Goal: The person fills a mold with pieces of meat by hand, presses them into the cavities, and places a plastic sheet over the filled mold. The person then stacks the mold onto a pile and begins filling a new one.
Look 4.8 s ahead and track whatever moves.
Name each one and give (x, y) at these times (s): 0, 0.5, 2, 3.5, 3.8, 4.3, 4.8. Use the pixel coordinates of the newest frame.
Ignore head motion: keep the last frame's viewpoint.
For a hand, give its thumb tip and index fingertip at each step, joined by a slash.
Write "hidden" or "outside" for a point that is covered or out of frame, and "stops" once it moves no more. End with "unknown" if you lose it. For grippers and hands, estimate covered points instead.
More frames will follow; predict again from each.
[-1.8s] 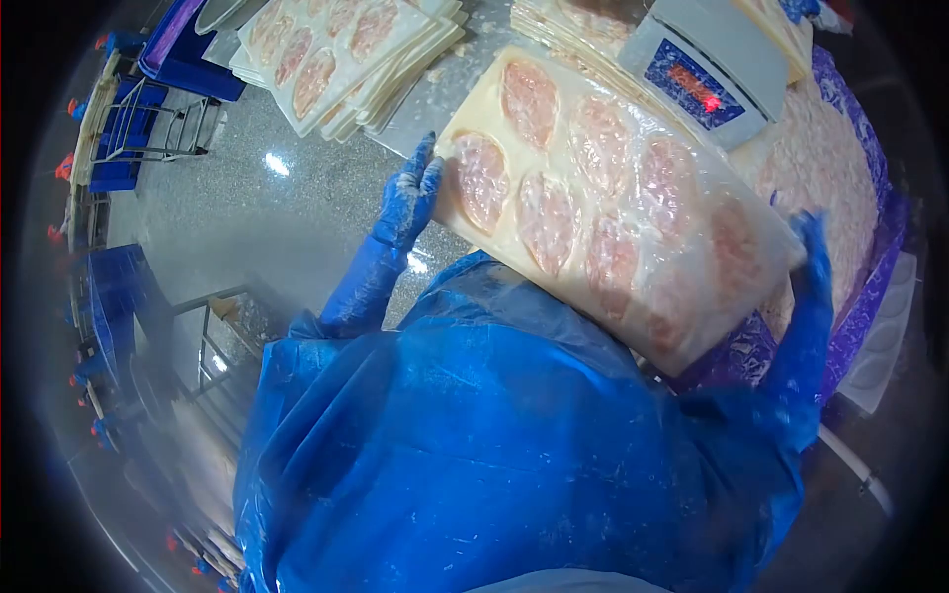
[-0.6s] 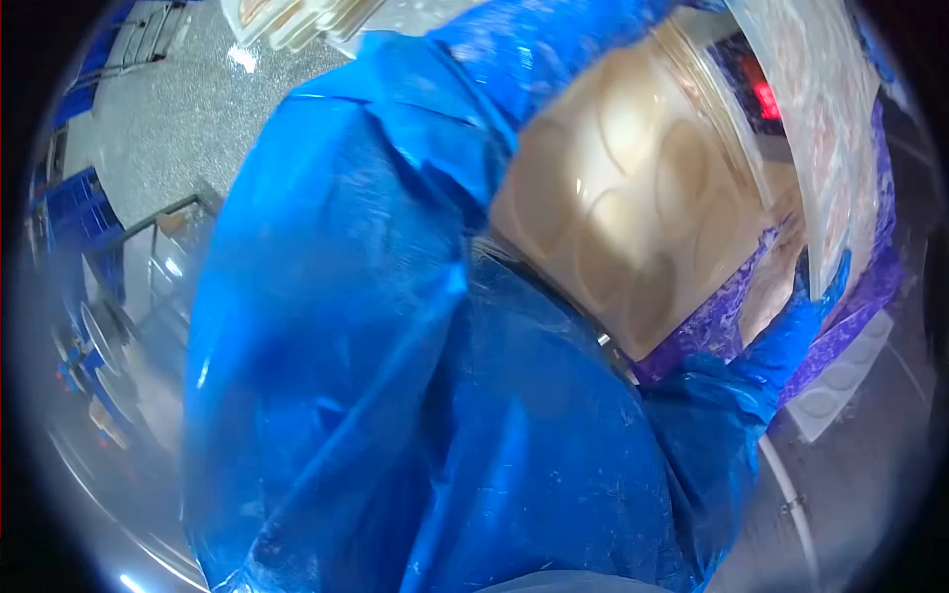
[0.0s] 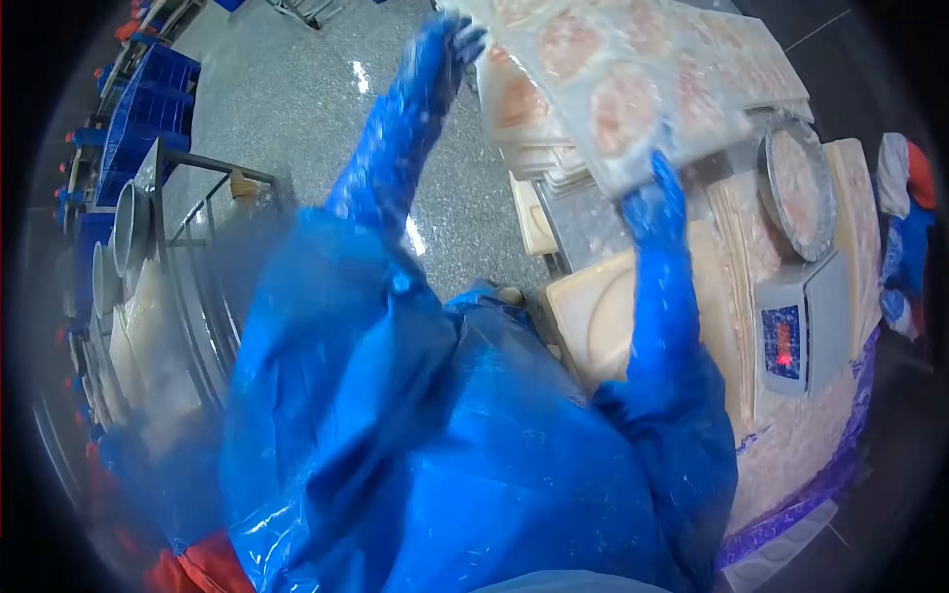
filled white mold with plastic cover: (623, 74) (580, 50) stops
marbled pink meat piece: hidden hidden hidden hidden hidden (679, 420) (701, 421)
left hand: (452, 16)/(468, 13) (691, 295)/(702, 284) (685, 369)/(692, 354) (679, 273)/(710, 271) (684, 323)/(718, 300) (690, 406)/(703, 403) (711, 423)/(715, 418)
right hand: (664, 165)/(649, 148) (725, 347)/(707, 340) (695, 431)/(709, 417) (676, 306)/(697, 296) (696, 420)/(711, 413) (692, 441)/(695, 440) (697, 425)/(708, 411)

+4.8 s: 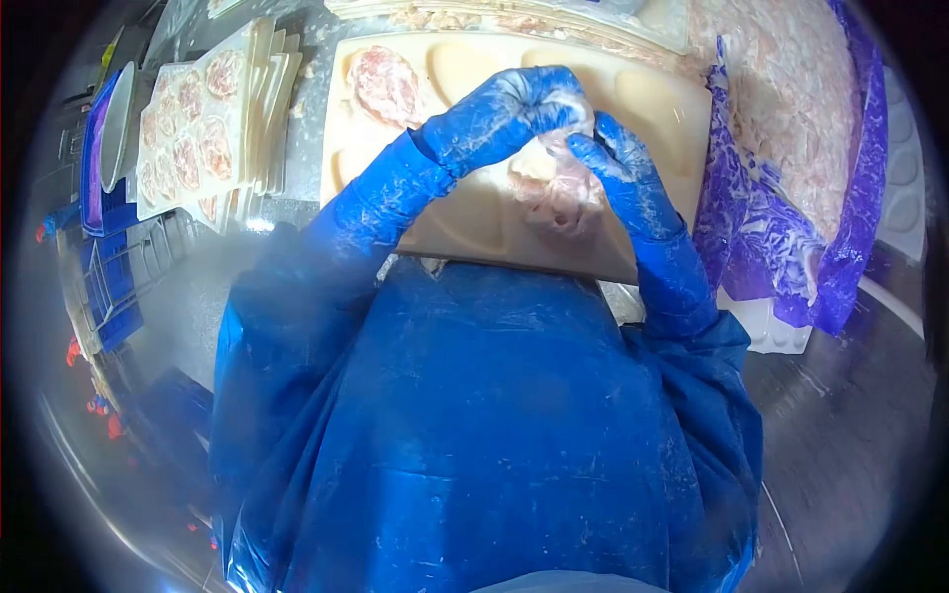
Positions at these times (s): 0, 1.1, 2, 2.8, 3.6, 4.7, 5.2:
marbled pink meat piece: (566, 136) (647, 127) (647, 114) stops
large pink meat fillet: hidden hidden (565, 196) (587, 178) (572, 96) stops
bunch of pale meat scraps: (560, 205) (560, 205) (560, 205) (560, 205) (560, 205) (609, 223) (664, 218)
left hand: (572, 124)/(580, 111) (655, 100)/(647, 84) (565, 159)/(573, 138) (553, 125)/(560, 115) (556, 84)/(580, 66) (568, 206)/(575, 197) (622, 201)/(623, 177)
right hand: (573, 144)/(576, 115) (643, 156)/(672, 115) (611, 176)/(623, 161) (605, 160)/(600, 144) (611, 78)/(596, 55) (646, 246)/(644, 223) (707, 224)/(696, 209)

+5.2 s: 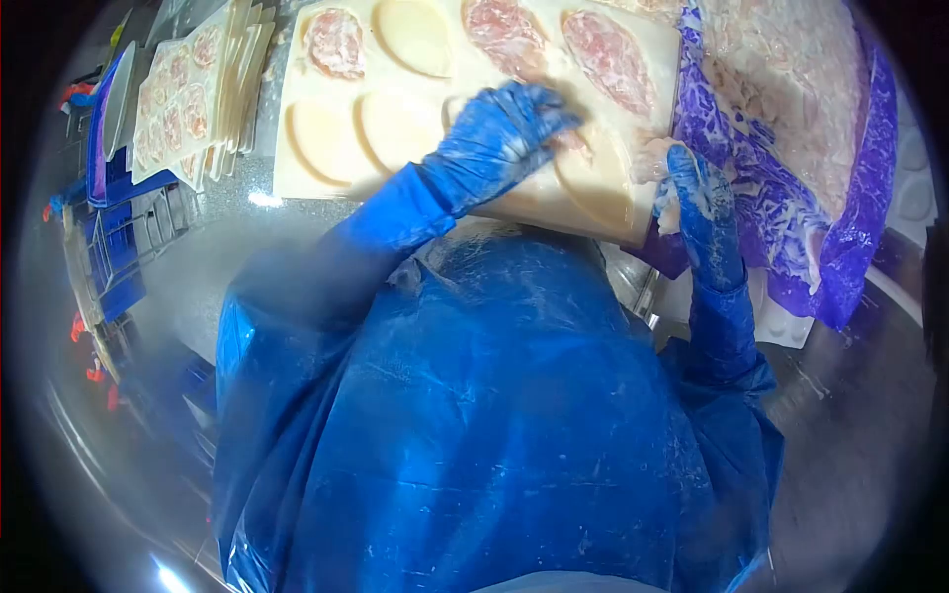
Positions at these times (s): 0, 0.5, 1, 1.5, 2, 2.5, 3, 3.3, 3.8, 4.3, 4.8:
bunch of pale meat scraps: (615, 153) (608, 147) (597, 153) (588, 155) (614, 148) (595, 161) (586, 161) (594, 175) (602, 180) (602, 191) (603, 194)
left hand: (561, 133)/(562, 108) (556, 128)/(565, 110) (526, 138)/(553, 118) (568, 122)/(558, 98) (591, 119)/(605, 96) (586, 174)/(626, 125) (504, 164)/(518, 140) (541, 164)/(556, 149) (557, 217)/(600, 172) (584, 197)/(623, 154) (582, 213)/(619, 163)
right hand: (671, 163)/(663, 153) (634, 146)/(638, 126) (590, 213)/(582, 183) (605, 152)/(612, 145) (602, 212)/(595, 176) (586, 180)/(621, 134) (600, 196)/(630, 149) (619, 221)/(649, 174) (616, 222)/(636, 182) (628, 194)/(638, 174) (633, 181)/(653, 175)

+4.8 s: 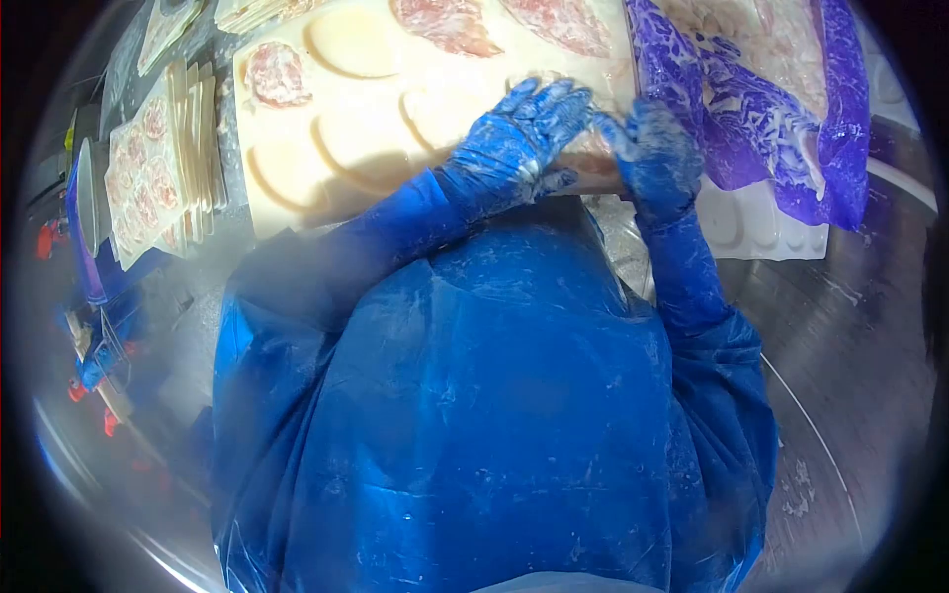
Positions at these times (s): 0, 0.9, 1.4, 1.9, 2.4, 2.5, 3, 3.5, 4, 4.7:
bunch of pale meat scraps: (584, 145) (592, 136) (562, 115) stops
long pink meat strip: hidden hidden (702, 33) (443, 125) (462, 119) (459, 123) (470, 129) (472, 152) (468, 153) (475, 150)
left hand: (569, 170)/(591, 108) (557, 165)/(584, 95) (524, 137)/(543, 82) (305, 140)/(299, 105) (439, 168)/(460, 135) (441, 164)/(464, 136) (415, 151)/(432, 124) (461, 162)/(457, 89) (457, 147)/(459, 93) (439, 144)/(448, 94)
right hand: (611, 124)/(629, 113) (699, 62)/(705, 26) (701, 17)/(699, 11) (491, 162)/(468, 140) (487, 186)/(464, 157) (483, 180)/(461, 156) (485, 167)/(475, 145) (607, 85)/(595, 52) (695, 29)/(688, 18) outside

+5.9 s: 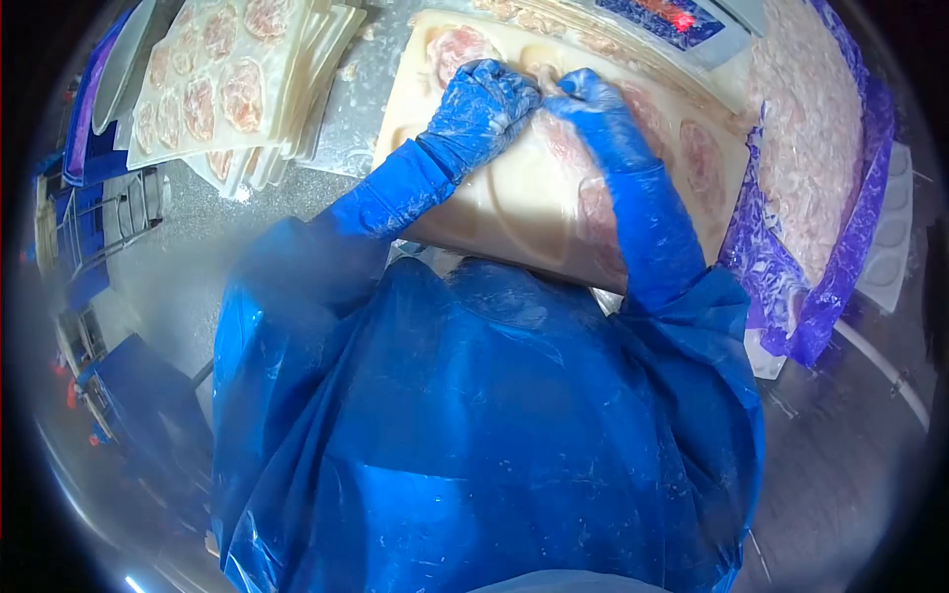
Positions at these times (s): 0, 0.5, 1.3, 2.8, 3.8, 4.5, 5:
pink meat fillet: (558, 126) (565, 122) (554, 92) (561, 99) stops
small pink meat piece: hidden hidden hidden (647, 202) (514, 180) stops
left hand: (523, 111)/(535, 101) (524, 115)/(538, 101) (603, 122)/(601, 65) (647, 218)/(659, 182) (569, 251)/(581, 186) (569, 239)/(582, 184) (557, 239)/(582, 193)
right hand: (547, 93)/(554, 93) (583, 114)/(586, 112) (597, 185)/(609, 136) (660, 191)/(647, 179) (735, 226)/(741, 204) (756, 180)/(762, 170) (786, 199)/(791, 192)

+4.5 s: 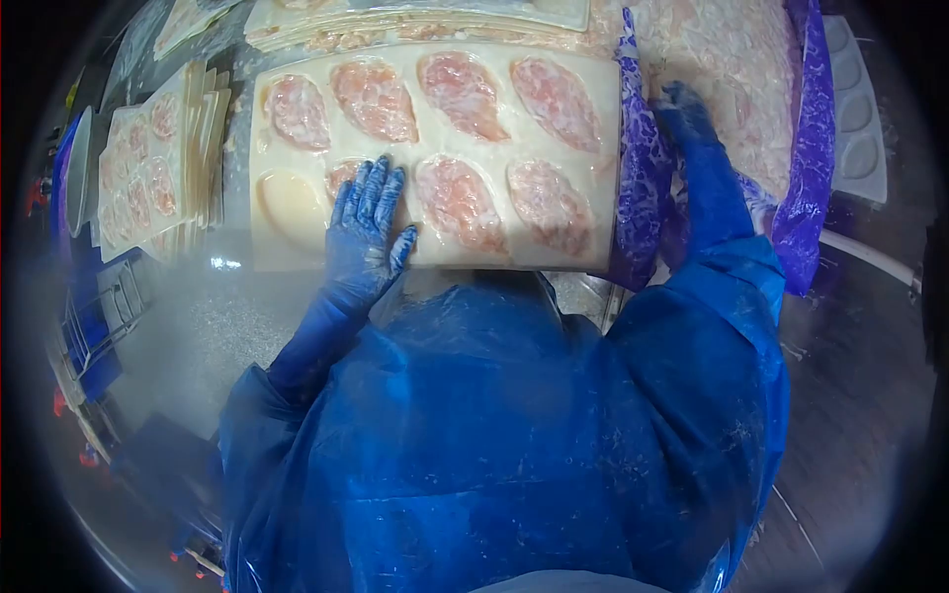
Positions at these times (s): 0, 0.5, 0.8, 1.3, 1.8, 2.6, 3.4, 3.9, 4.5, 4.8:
rounded pink meat piece: hidden hidden (662, 86) (640, 67) (260, 212) (282, 231) (271, 210) hidden hidden hidden
left hand: (412, 227)/(399, 169) (397, 231)/(397, 179) (398, 230)/(400, 178) (364, 227)/(362, 182) (211, 290)/(197, 269) (273, 230)/(277, 198) (335, 231)/(309, 184) (351, 190)/(327, 140) (341, 190)/(325, 145) (341, 190)/(326, 145)
right hand: (654, 96)/(663, 86) (709, 110)/(714, 101) (654, 87)/(662, 82) (656, 75)/(653, 61) (301, 212)/(290, 190) (320, 225)/(306, 208) (416, 286)/(401, 263) (669, 98)/(669, 86) (745, 85)/(732, 79) (704, 111)/(708, 103)

